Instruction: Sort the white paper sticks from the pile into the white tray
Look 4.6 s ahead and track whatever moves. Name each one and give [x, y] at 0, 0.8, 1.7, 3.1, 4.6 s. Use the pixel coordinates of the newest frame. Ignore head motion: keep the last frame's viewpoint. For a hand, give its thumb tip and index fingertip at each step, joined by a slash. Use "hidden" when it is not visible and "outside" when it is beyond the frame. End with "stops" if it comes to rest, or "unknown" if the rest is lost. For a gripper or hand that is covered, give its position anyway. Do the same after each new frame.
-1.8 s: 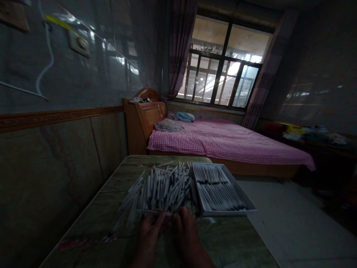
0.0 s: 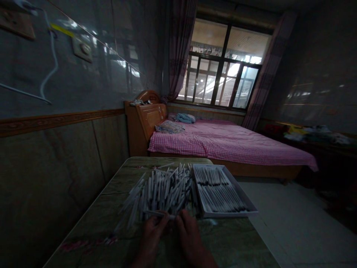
white paper stick: [161, 214] [161, 215] [170, 205] [168, 210] [169, 217]
left hand: [169, 214]/[167, 215] [170, 215]/[166, 216] [155, 217]/[156, 210] [154, 218]/[150, 215] [154, 209]/[149, 209]
right hand: [178, 217]/[177, 223] [177, 224]/[173, 220] [179, 213]/[181, 225] [179, 220]/[176, 219] [186, 219]/[179, 214]

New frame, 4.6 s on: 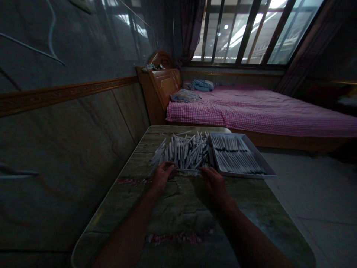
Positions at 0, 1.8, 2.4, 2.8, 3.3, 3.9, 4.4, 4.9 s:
left hand: [176, 164]/[172, 164] [179, 163]/[180, 166] [178, 163]/[180, 166] [182, 164]/[183, 164] [175, 160]/[176, 162] [182, 164]/[183, 168] [191, 173]/[191, 176] [184, 168]/[185, 172]
right hand: [203, 173]/[197, 169] [187, 174]/[189, 182] [188, 175]/[189, 184] [197, 181]/[201, 186] unknown

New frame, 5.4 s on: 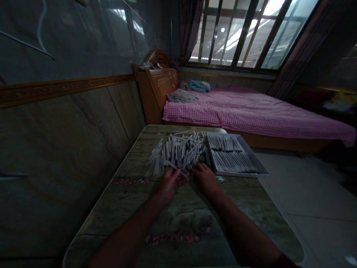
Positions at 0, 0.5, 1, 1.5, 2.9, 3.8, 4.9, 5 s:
left hand: [182, 169]/[179, 169] [179, 167]/[177, 169] [177, 167]/[175, 170] [174, 166]/[174, 168] [185, 172]/[184, 174] [180, 167]/[178, 169] [183, 169]/[180, 169] [183, 169]/[180, 169]
right hand: [194, 175]/[189, 172] [198, 171]/[194, 172] [208, 173]/[205, 173] [206, 177]/[203, 177] unknown

